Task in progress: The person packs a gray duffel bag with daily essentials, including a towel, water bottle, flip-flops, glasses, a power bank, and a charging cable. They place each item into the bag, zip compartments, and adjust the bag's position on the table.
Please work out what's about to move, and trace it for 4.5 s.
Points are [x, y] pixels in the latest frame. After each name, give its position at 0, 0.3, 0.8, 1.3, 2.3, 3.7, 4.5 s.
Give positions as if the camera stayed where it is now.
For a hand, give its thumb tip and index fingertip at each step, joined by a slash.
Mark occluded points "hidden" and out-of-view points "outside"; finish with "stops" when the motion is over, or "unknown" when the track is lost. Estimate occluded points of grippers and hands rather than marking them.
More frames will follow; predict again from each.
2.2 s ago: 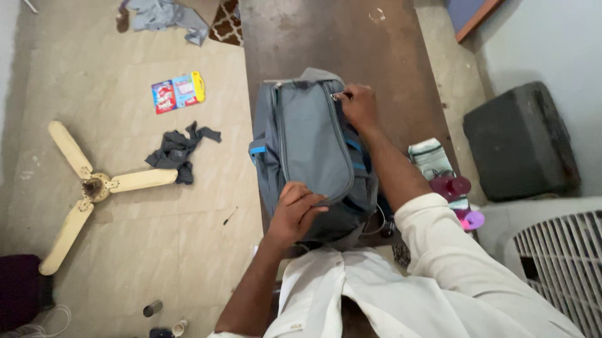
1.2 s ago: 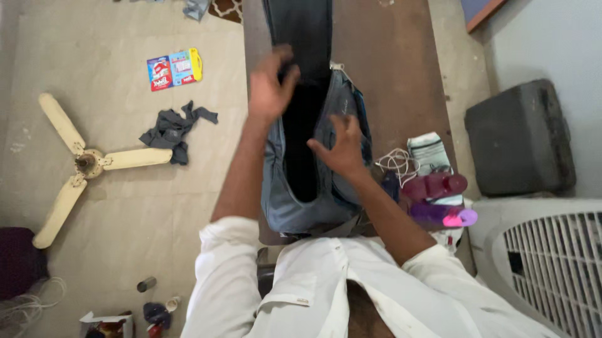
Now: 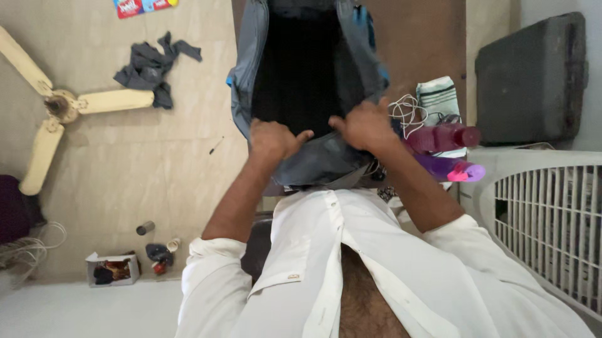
gray duffel bag: [307, 89] [317, 88] [303, 95] [317, 99] [309, 103] [307, 95] [307, 95]
white charging cable: [373, 169] [373, 169] [373, 169] [373, 169] [373, 169] hidden [337, 133]
left hand: [314, 132]/[284, 140] [318, 133]/[280, 146] [306, 149]/[297, 147] [268, 118]/[262, 108] [315, 160]/[303, 148] [371, 192]/[380, 150] [374, 181]/[366, 163]
right hand: [329, 121]/[354, 120] [349, 114]/[365, 123] [331, 132]/[327, 131] [365, 104]/[367, 97] [334, 155]/[341, 136] [407, 185]/[382, 147] [377, 184]/[382, 174]

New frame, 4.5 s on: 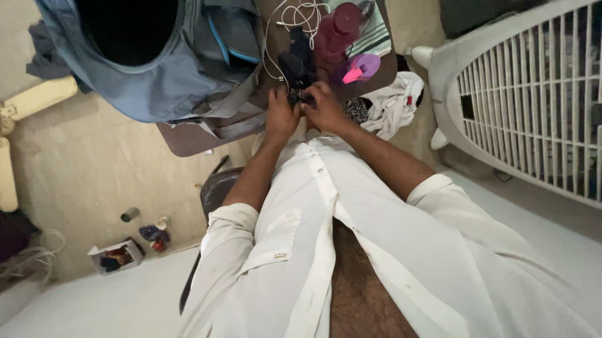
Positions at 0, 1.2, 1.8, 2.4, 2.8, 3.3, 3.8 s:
white charging cable: [275, 68] [269, 77] [173, 14] outside [145, 1] [216, 26] outside
left hand: [300, 105]/[285, 88] [269, 82]/[276, 89] [174, 7]/[185, 11] [186, 1]/[195, 32] outside [218, 26]/[223, 43] outside
right hand: [304, 108]/[307, 96] [265, 60]/[257, 45] [215, 65]/[223, 61] outside [204, 39]/[224, 38] [221, 20]/[232, 8] [212, 44]/[228, 43]

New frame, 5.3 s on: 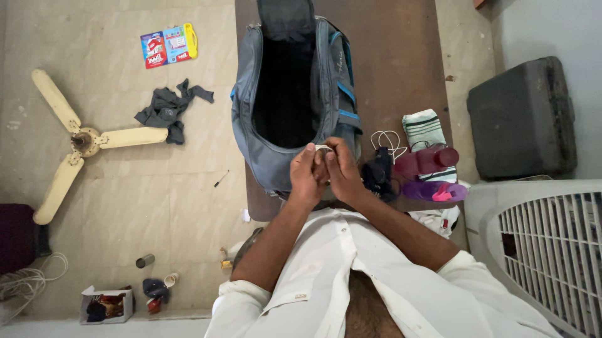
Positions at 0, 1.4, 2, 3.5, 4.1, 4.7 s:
gray duffel bag: [293, 103] [280, 77] [259, 63] [310, 101] [323, 120] [323, 120]
white charging cable: [323, 150] [298, 107] hidden hidden hidden hidden
left hand: [306, 146]/[317, 164] [304, 135]/[290, 116] [283, 124]/[267, 132] [320, 144]/[310, 138] [378, 204]/[377, 194] [380, 200]/[380, 184]
right hand: [331, 156]/[326, 149] [294, 109]/[303, 103] [268, 138]/[273, 131] [327, 146]/[331, 136] [381, 206]/[383, 200] [388, 209]/[394, 190]

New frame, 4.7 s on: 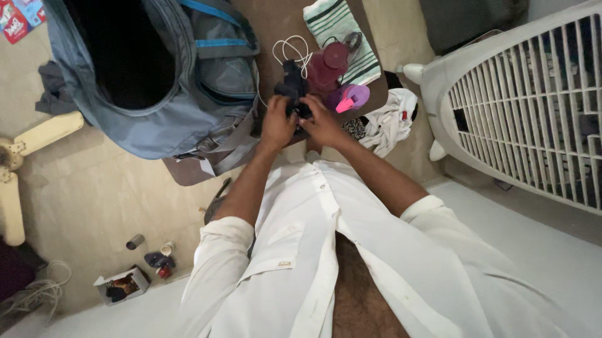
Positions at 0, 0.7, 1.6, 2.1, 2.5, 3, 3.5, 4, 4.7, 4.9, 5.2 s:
white charging cable: [292, 52] [286, 57] [238, 69] [250, 57] [226, 67] [225, 65] [222, 71] [238, 47] [199, 53] [238, 53] [179, 38]
dark navy cloth: [292, 83] [297, 72] [271, 83] [242, 96] stops
small black bundle: hidden hidden hidden hidden hidden hidden [240, 85] [273, 43] [255, 38] [246, 35] [231, 31]
left hand: [293, 115]/[287, 97] [276, 101]/[275, 100] [175, 84]/[195, 92] [206, 75]/[216, 83] [141, 58]/[163, 78] [217, 69]/[210, 66] [199, 74]/[199, 93] [182, 71]/[182, 95] [179, 58]/[186, 42] [203, 57]/[224, 76] [115, 41]/[142, 23]
right hand: [301, 122]/[300, 99] [294, 116]/[295, 83] [233, 93]/[229, 90] [212, 72]/[224, 64] [230, 89]/[234, 88] [235, 84]/[235, 75] [224, 62]/[231, 59] [267, 16]/[268, 20] [218, 69]/[227, 65] [223, 39]/[238, 36] [205, 94]/[211, 96]

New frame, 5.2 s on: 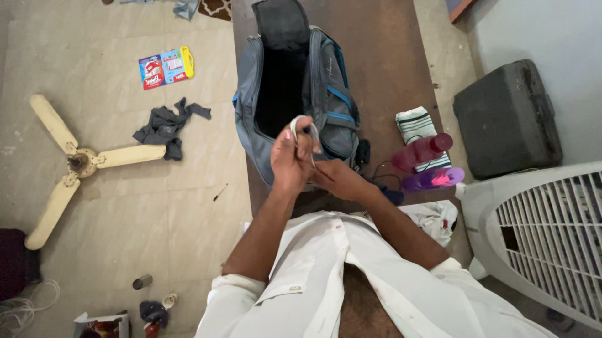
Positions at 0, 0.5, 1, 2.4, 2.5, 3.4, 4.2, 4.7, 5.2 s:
white charging cable: [303, 133] [339, 152] [325, 152] [328, 157] [326, 156] [320, 151] [321, 153] [329, 155] [334, 159]
left hand: [284, 133]/[306, 128] [334, 154]/[333, 169] [312, 137]/[320, 152] [327, 144]/[333, 140] [325, 143]/[330, 140] [320, 140]/[319, 139] [316, 140]/[321, 146] [328, 146]/[329, 140] [333, 151]/[334, 148]
right hand: [313, 177]/[313, 178] [338, 137]/[345, 137] [339, 139]/[320, 140] [328, 138]/[326, 137] [331, 138]/[324, 139] [328, 148]/[321, 148] [328, 145]/[332, 139] [347, 134]/[349, 132] [338, 134]/[335, 136]

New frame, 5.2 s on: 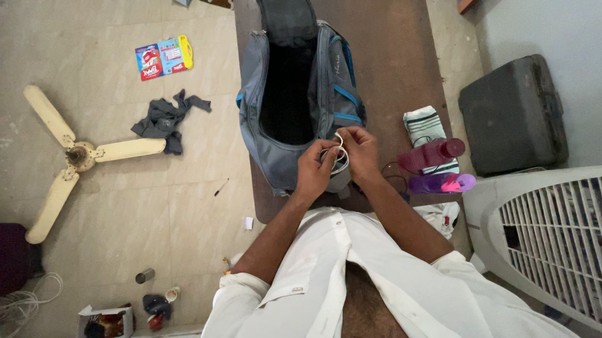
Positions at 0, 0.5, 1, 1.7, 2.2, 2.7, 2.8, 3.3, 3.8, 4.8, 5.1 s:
gray duffel bag: [299, 103] [299, 103] [299, 103] [299, 103] [293, 99] [291, 100] [294, 103] [313, 111] stops
white charging cable: [337, 156] [327, 153] [319, 147] [310, 137] hidden hidden hidden [293, 144] stops
dark navy cloth: [403, 197] [403, 197] [403, 197] [403, 197] [403, 197] [403, 197] [403, 197] [403, 197] [415, 186] [411, 179] [415, 161]
left hand: [336, 149]/[337, 146] [322, 139]/[324, 135] [308, 135]/[315, 133] [299, 129]/[296, 119] [282, 129]/[275, 139] [283, 130]/[275, 140] [283, 130]/[275, 139] [341, 141]/[337, 125] [403, 192]/[405, 178] [383, 180]/[389, 166] [374, 166]/[385, 147]
right hand: [342, 131]/[339, 133] [329, 143]/[320, 149] [323, 146]/[328, 128] [307, 116]/[302, 117] [276, 132]/[277, 125] [272, 141]/[271, 136] [279, 140]/[276, 134] [342, 130]/[336, 124] [404, 194]/[406, 190] [401, 195]/[414, 191] [426, 167]/[422, 163]

